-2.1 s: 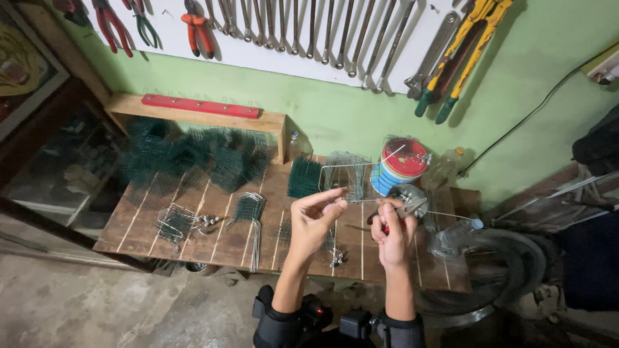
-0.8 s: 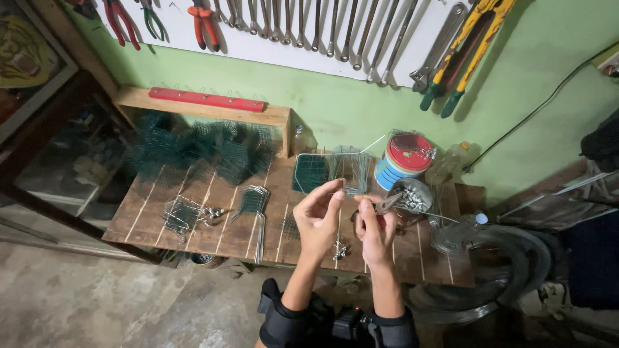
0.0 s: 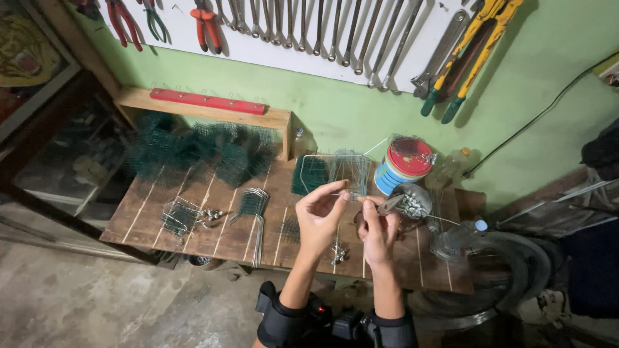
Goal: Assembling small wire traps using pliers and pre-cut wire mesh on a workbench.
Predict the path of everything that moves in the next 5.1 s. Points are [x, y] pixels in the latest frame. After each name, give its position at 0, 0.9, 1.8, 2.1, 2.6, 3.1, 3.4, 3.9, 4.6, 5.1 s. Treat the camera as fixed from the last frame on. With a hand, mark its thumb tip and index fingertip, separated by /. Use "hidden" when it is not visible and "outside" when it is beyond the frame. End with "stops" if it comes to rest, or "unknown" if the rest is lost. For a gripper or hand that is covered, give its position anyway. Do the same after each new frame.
bent silver wire frame: [344, 178] [349, 181] [340, 184] [340, 186] [345, 183] [343, 180] [343, 179] [348, 179] [377, 208] [360, 201]
red-handled pliers: [383, 209] [385, 213] [378, 214] [377, 215] [384, 213] [382, 210] [383, 209] [387, 210] [414, 215] [403, 217]
left hand: [347, 197]/[345, 183] [358, 208]/[356, 184] [346, 201]/[346, 189] [346, 203]/[345, 191] [353, 206]/[349, 184] [349, 196]/[342, 179] [348, 199]/[344, 179] [355, 201]/[344, 178] [351, 218]/[357, 192] [339, 207]/[342, 189]
right hand: [368, 204]/[362, 202] [375, 206]/[366, 205] [363, 207]/[357, 206] [362, 208]/[357, 207] [373, 207]/[366, 206] [368, 205]/[362, 203] [369, 204]/[362, 203] [375, 207]/[369, 204] [403, 211]/[402, 212] [379, 210]/[376, 206]

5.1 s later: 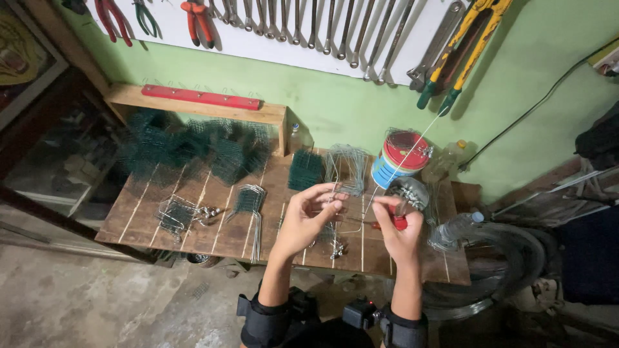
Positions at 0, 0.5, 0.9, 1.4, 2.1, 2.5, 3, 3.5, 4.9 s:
bent silver wire frame: [358, 198] [356, 196] [355, 194] [353, 194] [362, 189] [357, 183] [353, 185] [345, 184] [343, 183]
red-handled pliers: [401, 213] [387, 214] [386, 213] [394, 216] [413, 208] [403, 211] [391, 211] [384, 212] [378, 215]
left hand: [337, 204]/[339, 186] [339, 209]/[341, 190] [342, 211]/[343, 190] [344, 204]/[329, 191] [361, 219]/[356, 209] [347, 208]/[348, 184] [346, 207]/[344, 183] [338, 210]/[332, 189] [332, 204]/[330, 193]
right hand: [377, 207]/[375, 202] [368, 200]/[373, 191] [369, 199]/[370, 192] [372, 210]/[377, 193] [397, 199]/[394, 201] [391, 205]/[388, 204] [374, 204]/[371, 202] [364, 207]/[361, 204] [358, 209]/[354, 206]

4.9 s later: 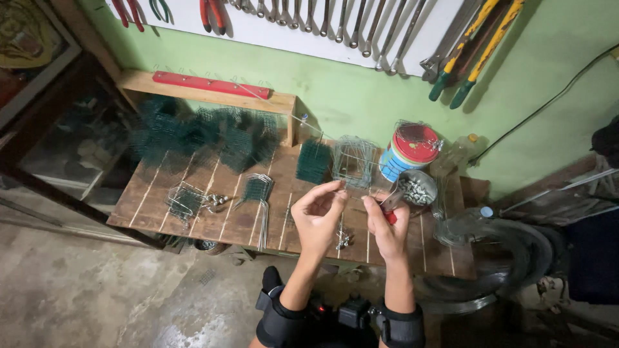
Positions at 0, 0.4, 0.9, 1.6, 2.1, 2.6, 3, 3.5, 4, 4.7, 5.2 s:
bent silver wire frame: [354, 174] [357, 172] [359, 170] [367, 171] [378, 167] [374, 171] [368, 170] [357, 170] [353, 171] [366, 172] [358, 176]
red-handled pliers: [389, 207] [393, 204] [396, 202] [409, 203] [414, 203] [410, 205] [405, 206] [396, 205] [396, 205] [405, 206] [398, 206]
left hand: [343, 195]/[340, 183] [349, 195]/[343, 181] [348, 193]/[346, 183] [353, 193]/[359, 174] [360, 196]/[367, 175] [360, 196]/[361, 178] [353, 191]/[352, 180] [343, 188]/[337, 182] [339, 191]/[330, 183] [373, 214]/[365, 208] [365, 212]/[361, 177]
right hand: [368, 201]/[364, 198] [373, 197]/[372, 203] [375, 197]/[372, 196] [393, 196]/[389, 196] [400, 196]/[394, 196] [394, 199]/[389, 198] [385, 198]/[380, 199] [376, 199]/[372, 200] [376, 199]/[372, 200] [393, 196]/[389, 198] [384, 200]/[380, 193]

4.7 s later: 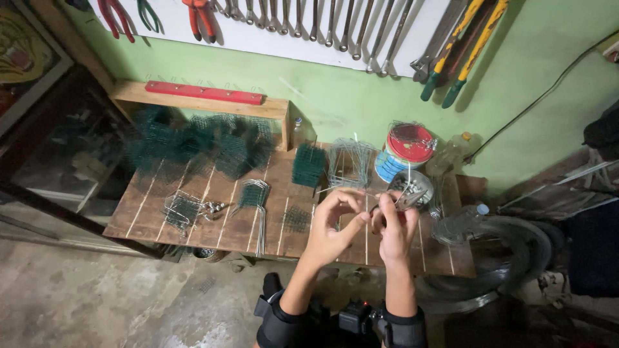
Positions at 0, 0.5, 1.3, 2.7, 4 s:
bent silver wire frame: [358, 174] [350, 179] [348, 182] [345, 184] [346, 187]
red-handled pliers: [399, 206] [391, 206] [385, 221] [375, 212] [379, 205]
left hand: [365, 216]/[357, 210] [358, 214]/[352, 179] [346, 202]/[351, 181] [342, 204]/[347, 185] [349, 207]/[359, 191]
right hand: [386, 197]/[382, 199] [377, 201]/[373, 195] [357, 210]/[370, 204] [356, 208]/[356, 204] [364, 206]/[368, 204]

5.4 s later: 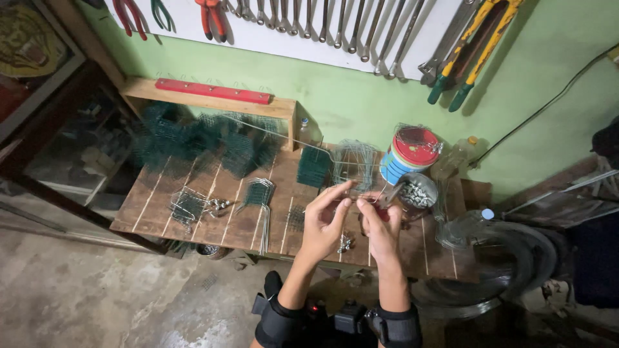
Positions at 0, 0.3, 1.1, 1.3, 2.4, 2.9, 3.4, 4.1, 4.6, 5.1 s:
bent silver wire frame: [350, 179] [354, 178] [354, 179] [354, 178] [351, 175] [345, 171] [344, 172] [339, 176] [349, 186] [361, 198]
red-handled pliers: [382, 203] [385, 204] [384, 207] [385, 207] [380, 203] [384, 201] [384, 201] [377, 204] [399, 202] [408, 202]
left hand: [349, 202]/[351, 182] [351, 209]/[354, 183] [355, 209]/[353, 184] [354, 208]/[351, 185] [351, 196]/[349, 184] [344, 191]/[342, 179] [345, 196]/[343, 176] [337, 195]/[310, 160] [350, 202]/[324, 161] [350, 199]/[316, 158]
right hand: [362, 202]/[362, 198] [367, 202]/[367, 198] [369, 204]/[367, 198] [368, 205]/[365, 200] [361, 202]/[361, 197] [367, 198]/[361, 194] [368, 198]/[364, 195] [359, 201]/[356, 201] [383, 193]/[378, 191] [390, 196]/[387, 192]

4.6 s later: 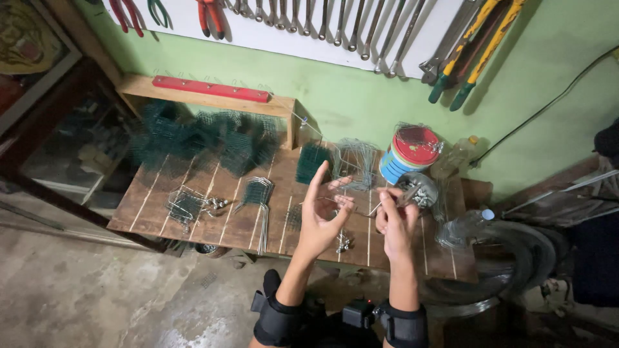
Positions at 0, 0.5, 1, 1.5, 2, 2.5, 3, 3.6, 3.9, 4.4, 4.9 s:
bent silver wire frame: [350, 188] [362, 200] [363, 206] [361, 207] [372, 191] [368, 194] [364, 197] [368, 200] [370, 201] [368, 200] [363, 200]
red-handled pliers: [400, 203] [409, 204] [402, 210] [395, 215] [407, 210] [408, 209] [400, 208] [402, 210] [405, 211] [408, 213] [401, 212]
left hand: [351, 204]/[325, 162] [350, 200]/[317, 160] [337, 194]/[336, 197] [335, 202]/[334, 204] [352, 211]/[349, 174] [346, 201]/[347, 181] [344, 203]/[344, 183] [347, 206]/[348, 187] [350, 206]/[350, 188] [350, 207]/[350, 189] [344, 206]/[343, 188]
right hand: [384, 194]/[379, 193] [391, 197]/[388, 193] [405, 194]/[388, 194] [374, 213]/[374, 217] [387, 202]/[386, 204] [388, 200]/[384, 195] [388, 200]/[379, 199] [391, 206]/[387, 205] [392, 206]/[389, 205] [393, 205]/[388, 201] [388, 206]/[380, 203]

